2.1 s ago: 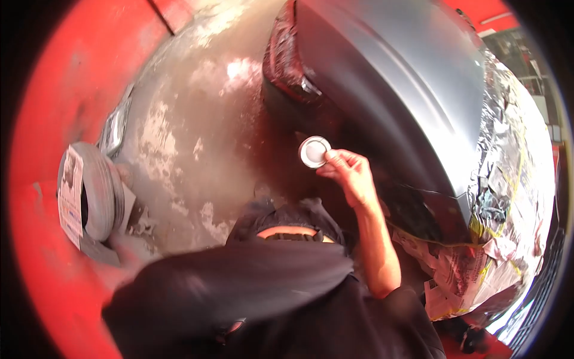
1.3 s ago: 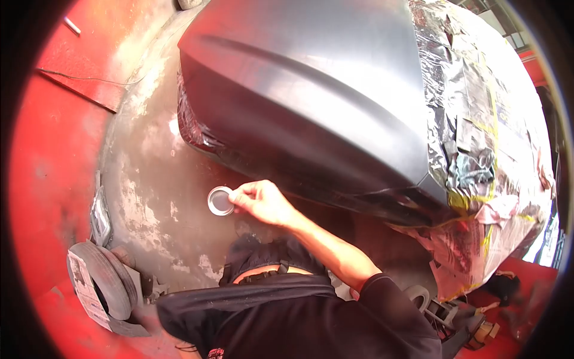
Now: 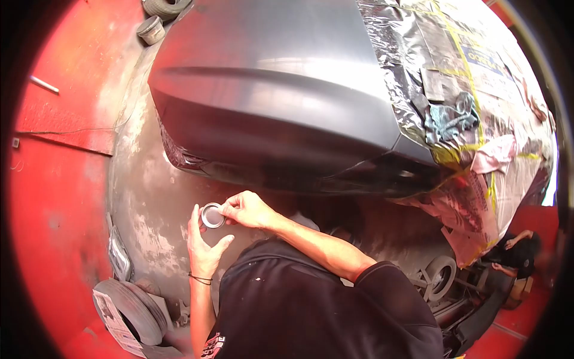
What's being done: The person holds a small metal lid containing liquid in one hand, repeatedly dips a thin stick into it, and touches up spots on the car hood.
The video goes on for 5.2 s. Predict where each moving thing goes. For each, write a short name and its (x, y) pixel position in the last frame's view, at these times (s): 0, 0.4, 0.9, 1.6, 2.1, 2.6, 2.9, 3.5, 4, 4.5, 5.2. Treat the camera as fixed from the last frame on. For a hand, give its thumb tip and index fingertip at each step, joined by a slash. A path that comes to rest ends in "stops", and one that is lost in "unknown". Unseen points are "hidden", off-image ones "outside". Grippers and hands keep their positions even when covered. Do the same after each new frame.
small round metal paint can with lid: (213, 216) (214, 224) (226, 240) (267, 249) (284, 253) (227, 258) (183, 250) (150, 214) (164, 184) (187, 173) (186, 179)
thin touch-up stick: hidden hidden hidden hidden (304, 246) (248, 262) (200, 233) (192, 190) (166, 179) (190, 170) (254, 99)
left hand: (230, 237)/(195, 205) (228, 244)/(202, 211) (235, 254)/(220, 225) (276, 263)/(263, 236) (296, 263)/(276, 240) (242, 263)/(214, 246) (196, 256)/(173, 237) (160, 224)/(145, 200) (174, 196)/(157, 171) (195, 183)/(181, 157) (195, 190)/(179, 163)
right hand: (220, 210)/(222, 215) (223, 220)/(223, 224) (234, 236)/(234, 240) (276, 244)/(274, 248) (309, 247)/(304, 245) (263, 264)/(255, 259) (208, 236)/(203, 230) (195, 196)/(197, 191) (170, 182)/(169, 175) (194, 172)/(193, 167) (283, 90)/(289, 87)

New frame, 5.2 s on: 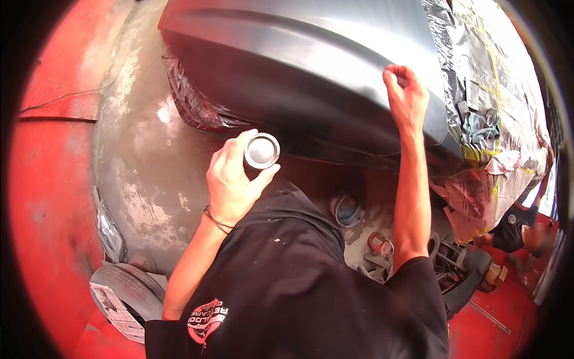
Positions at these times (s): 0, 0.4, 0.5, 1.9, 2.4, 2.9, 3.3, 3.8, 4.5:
small round metal paint can with lid: (262, 152) (248, 166) (247, 166) (242, 163) (244, 153) (233, 142) (170, 136) (119, 179) (107, 247)
thin touch-up stick: (348, 69) (370, 47) (369, 48) (366, 49) (367, 50) (394, 55) (349, 153) hidden hidden
left hand: (271, 166)/(255, 131) (258, 179)/(239, 146) (258, 179)/(237, 146) (253, 175)/(232, 142) (258, 167)/(234, 132) (248, 155)/(223, 119) (182, 154)/(167, 117) (127, 194)/(117, 161) (116, 255)/(101, 235)
right hand: (385, 72)/(387, 69) (370, 49)/(371, 45) (370, 50)/(371, 47) (367, 50)/(369, 48) (367, 51)/(369, 48) (386, 51)/(387, 48) (351, 159)/(353, 158) (244, 248)/(246, 248) (204, 258)/(208, 256)

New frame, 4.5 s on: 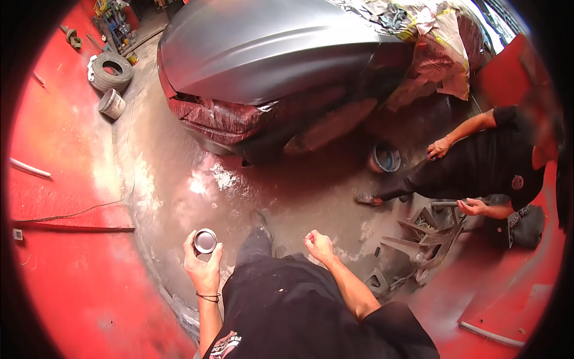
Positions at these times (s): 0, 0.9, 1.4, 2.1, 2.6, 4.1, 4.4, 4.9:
small round metal paint can with lid: (205, 241) (204, 300) (178, 288) (143, 231) (159, 147) (163, 109) (171, 102) (164, 109)
thin touch-up stick: hidden (272, 265) (248, 249) (209, 220) (159, 135) (162, 100) (179, 95) (227, 60)
left hand: (218, 246)/(195, 231) (217, 302)/(192, 293) (189, 291)/(166, 281) (152, 239)/(138, 219) (168, 155)/(153, 137) (169, 115)/(160, 101) (176, 107)/(167, 94) (170, 115)/(161, 100)
right hand: (306, 241)/(308, 239) (275, 266)/(276, 261) (295, 263)/(299, 261) (211, 223)/(213, 220) (164, 134)/(161, 129) (166, 100)/(164, 96) (183, 96)/(183, 90) (226, 60)/(231, 60)

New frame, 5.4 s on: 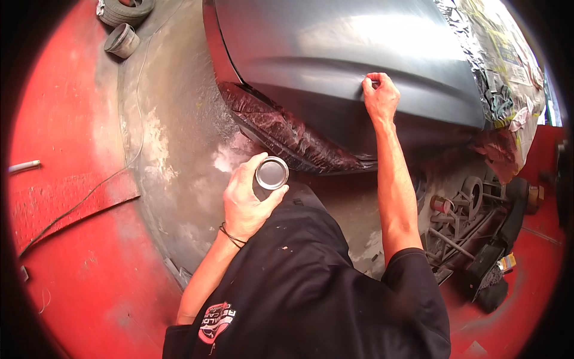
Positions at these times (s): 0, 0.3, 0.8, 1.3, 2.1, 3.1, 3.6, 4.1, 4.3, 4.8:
small round metal paint can with lid: (272, 174) (284, 165) (292, 160) (292, 160) (286, 161) (282, 160) (280, 159) (283, 159) (286, 161) (286, 167)
thin touch-up stick: (364, 80) (363, 80) (363, 77) (362, 77) (362, 78) (362, 79) (370, 82) (324, 128) (295, 153) (295, 162)
left hand: (283, 187)/(264, 153) (295, 180)/(277, 145) (302, 174)/(285, 139) (303, 174)/(284, 139) (298, 174)/(278, 139) (293, 172)/(273, 138) (292, 172)/(272, 138) (292, 172)/(275, 140) (294, 173)/(279, 141) (292, 180)/(277, 149)
right hand: (367, 78)/(369, 77) (365, 79)/(367, 77) (366, 79)/(368, 77) (365, 78)/(368, 77) (365, 78)/(368, 77) (364, 79)/(367, 77) (365, 78)/(368, 76) (333, 132)/(334, 127) (303, 158)/(304, 152) (303, 165)/(303, 160)

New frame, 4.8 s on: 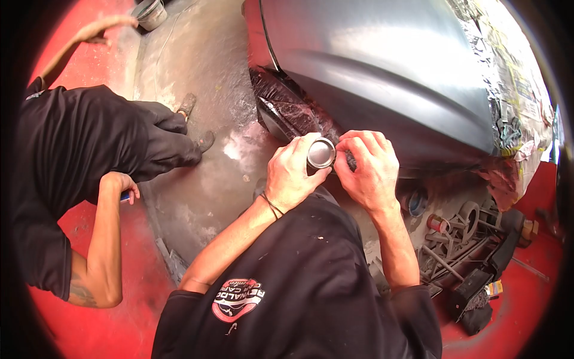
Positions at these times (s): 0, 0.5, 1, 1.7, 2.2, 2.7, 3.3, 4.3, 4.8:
small round metal paint can with lid: (321, 153) (313, 155) (313, 153) (312, 153) (310, 153) (297, 170) (294, 196) (345, 220) (345, 226)
thin touch-up stick: (335, 148) (404, 103) (399, 91) (400, 92) (407, 96) (321, 171) (320, 192) hidden hidden
left hand: (324, 167)/(317, 134) (320, 168)/(310, 135) (320, 167)/(308, 133) (321, 166)/(307, 133) (318, 167)/(305, 134) (306, 184)/(293, 149) (301, 210)/(290, 177) (357, 227)/(336, 208) (355, 230)/(335, 217)
right hand: (342, 152)/(344, 147) (398, 98)/(401, 98) (395, 88)/(397, 87) (395, 88)/(398, 88) (399, 91)/(403, 90) (324, 174)/(325, 173) (322, 196)/(324, 192) unknown

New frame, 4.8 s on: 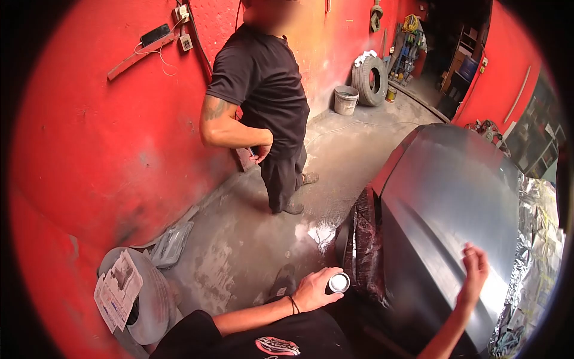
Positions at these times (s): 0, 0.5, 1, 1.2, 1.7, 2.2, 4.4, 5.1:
small round metal paint can with lid: (338, 283) (374, 255) (393, 226) (391, 220) (382, 215) (382, 220) hidden (387, 236)
thin touch-up stick: hidden (391, 259) (399, 226) (400, 220) (407, 218) (444, 238) (481, 253) (481, 253)
left hand: (340, 294)/(340, 269) (374, 267)/(378, 241) (389, 235)/(398, 214) (390, 229)/(396, 208) (381, 226)/(385, 204) (381, 231)/(386, 208) unknown
right hand: (471, 252)/(469, 249) (395, 265)/(399, 261) (401, 230)/(404, 226) (402, 226)/(405, 221) (411, 220)/(410, 221) (449, 236)/(448, 236) (482, 252)/(482, 253) (482, 251)/(483, 253)

